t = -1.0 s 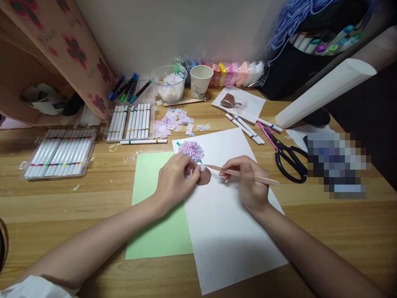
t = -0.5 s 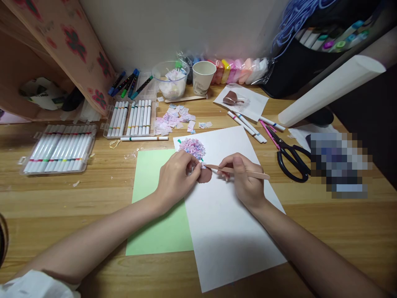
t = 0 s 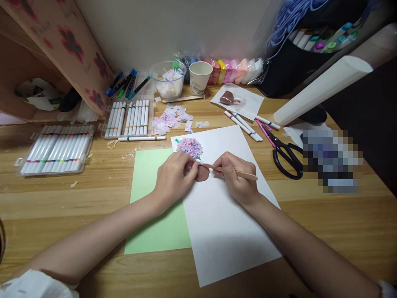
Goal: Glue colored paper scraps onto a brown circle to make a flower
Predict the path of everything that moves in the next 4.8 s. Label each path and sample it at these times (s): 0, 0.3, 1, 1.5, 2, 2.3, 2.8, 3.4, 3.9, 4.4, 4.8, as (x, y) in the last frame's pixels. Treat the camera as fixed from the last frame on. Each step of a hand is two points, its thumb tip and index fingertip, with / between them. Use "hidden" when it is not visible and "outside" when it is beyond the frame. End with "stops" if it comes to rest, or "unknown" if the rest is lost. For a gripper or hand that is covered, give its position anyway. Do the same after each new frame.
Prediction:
wooden sculpting stick: (228, 171) (234, 170) (227, 166) (236, 160) (242, 165) (250, 161) (247, 167) (235, 162) (232, 167) (232, 166) (232, 162)
thin white pointed tool: (215, 171) (216, 170) (214, 170) (216, 167) (219, 169) (225, 166) (221, 170) (217, 168) stops
small lilac paper scrap: (199, 163) (200, 164) (199, 164) (201, 163) (205, 164) (211, 162) (207, 164) (194, 167) stops
left hand: (195, 164)/(193, 167) (194, 163)/(192, 167) (195, 164)/(193, 167) (196, 165)/(194, 166) (197, 167)/(194, 166) (201, 166)/(198, 162) (205, 163)/(200, 166) (188, 165)/(185, 173) stops
right hand: (222, 158)/(215, 171) (233, 155)/(219, 169) (222, 151)/(215, 168) (242, 139)/(226, 159) (248, 145)/(228, 163) (261, 140)/(238, 158) (254, 147)/(231, 164) (238, 144)/(223, 161) (230, 150)/(217, 166) (233, 149)/(218, 166) (233, 145)/(220, 162)

